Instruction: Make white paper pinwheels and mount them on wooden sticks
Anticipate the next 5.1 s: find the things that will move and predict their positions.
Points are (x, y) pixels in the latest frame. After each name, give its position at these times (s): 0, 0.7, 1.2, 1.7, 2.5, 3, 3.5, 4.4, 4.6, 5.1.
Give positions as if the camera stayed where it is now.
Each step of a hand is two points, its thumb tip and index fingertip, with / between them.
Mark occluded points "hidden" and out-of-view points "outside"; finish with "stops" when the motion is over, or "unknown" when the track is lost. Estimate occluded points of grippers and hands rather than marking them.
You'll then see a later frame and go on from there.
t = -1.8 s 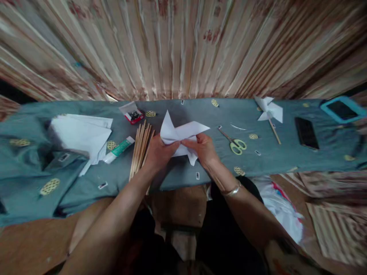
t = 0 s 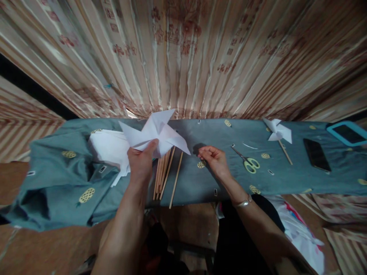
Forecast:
large white paper pinwheel: (157, 137) (104, 136) (106, 135) (145, 137) (188, 144) (187, 145) (198, 147) (206, 151) stops
left hand: (157, 139)/(154, 139) (114, 139)/(102, 135) (116, 138)/(103, 135) (149, 140)/(144, 141) (189, 146)/(185, 146) (187, 148)/(185, 146) (197, 152)/(197, 148) (206, 154)/(207, 152) stops
right hand: (198, 151)/(199, 152) (160, 132)/(157, 131) (156, 128)/(155, 131) (196, 152)/(196, 153) (208, 163)/(206, 163) (210, 166)/(206, 167) (216, 160)/(213, 163) (212, 157)/(212, 157) (211, 158)/(211, 157) (216, 157)/(214, 159)

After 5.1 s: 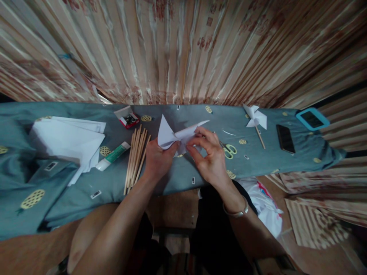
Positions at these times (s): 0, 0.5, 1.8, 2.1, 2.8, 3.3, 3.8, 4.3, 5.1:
large white paper pinwheel: (179, 139) (182, 141) (183, 144) (183, 145) (181, 146) stops
small metal thumbtack: (184, 144) (184, 145) (184, 148) (184, 149) (182, 151) (182, 151) (183, 151) (182, 152) hidden
left hand: (179, 143)/(179, 141) (182, 143)/(180, 140) (183, 149)/(184, 147) (183, 150)/(181, 148) (182, 151)/(180, 148) stops
right hand: (189, 146)/(187, 148) (186, 147)/(186, 147) (185, 153)/(187, 152) (186, 153)/(187, 152) (183, 153)/(187, 151) (183, 152)/(191, 128) (183, 152)/(196, 126) (181, 152)/(195, 128) (181, 153)/(193, 130)

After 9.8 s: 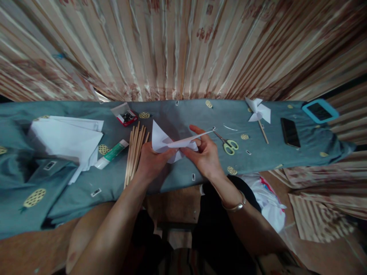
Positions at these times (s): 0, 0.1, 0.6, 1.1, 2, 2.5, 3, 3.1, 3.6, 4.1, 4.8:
large white paper pinwheel: (177, 144) (177, 144) (177, 145) (176, 146) (181, 149) (188, 166) (189, 174) (189, 175) (200, 171) (211, 167) (209, 168)
wooden stick: hidden hidden hidden hidden (149, 178) (149, 178) (150, 163) (149, 156) (172, 160) (178, 160) (177, 161)
left hand: (178, 148)/(173, 147) (178, 148)/(172, 147) (179, 150)/(171, 148) (179, 152)/(172, 150) (174, 159)/(169, 143) (146, 149)/(148, 147) (154, 150)/(156, 145) (156, 146)/(157, 142) (182, 159)/(187, 156) (187, 159)/(191, 155) (185, 159)/(191, 156)
right hand: (179, 148)/(187, 128) (179, 149)/(187, 128) (180, 152)/(186, 130) (179, 153)/(185, 137) (186, 153)/(192, 133) (196, 165)/(189, 159) (196, 171)/(196, 147) (195, 173)/(194, 148) (204, 169)/(205, 146) (214, 167)/(219, 137) (208, 163)/(217, 136)

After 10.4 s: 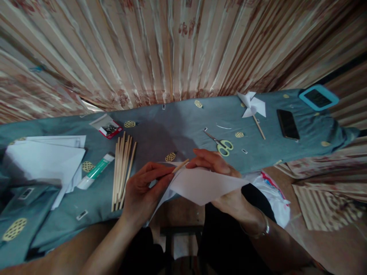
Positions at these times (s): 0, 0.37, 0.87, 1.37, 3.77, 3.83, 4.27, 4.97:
wooden stick: (161, 181) (160, 181) (161, 181) (161, 181) (158, 185) (158, 185) (158, 186) (156, 187)
left hand: (172, 175)/(177, 171) (173, 175)/(176, 170) (172, 174)/(177, 171) (171, 175)/(176, 173) (169, 178)/(176, 176) (169, 178)/(175, 176) (164, 182)/(172, 177) (164, 184)/(172, 181)
right hand: (192, 179)/(194, 151) (192, 178)/(194, 151) (192, 178)/(194, 151) (194, 176)/(195, 151) (190, 178)/(192, 155) (192, 178)/(193, 156) (194, 181)/(192, 160) (193, 187)/(188, 167)

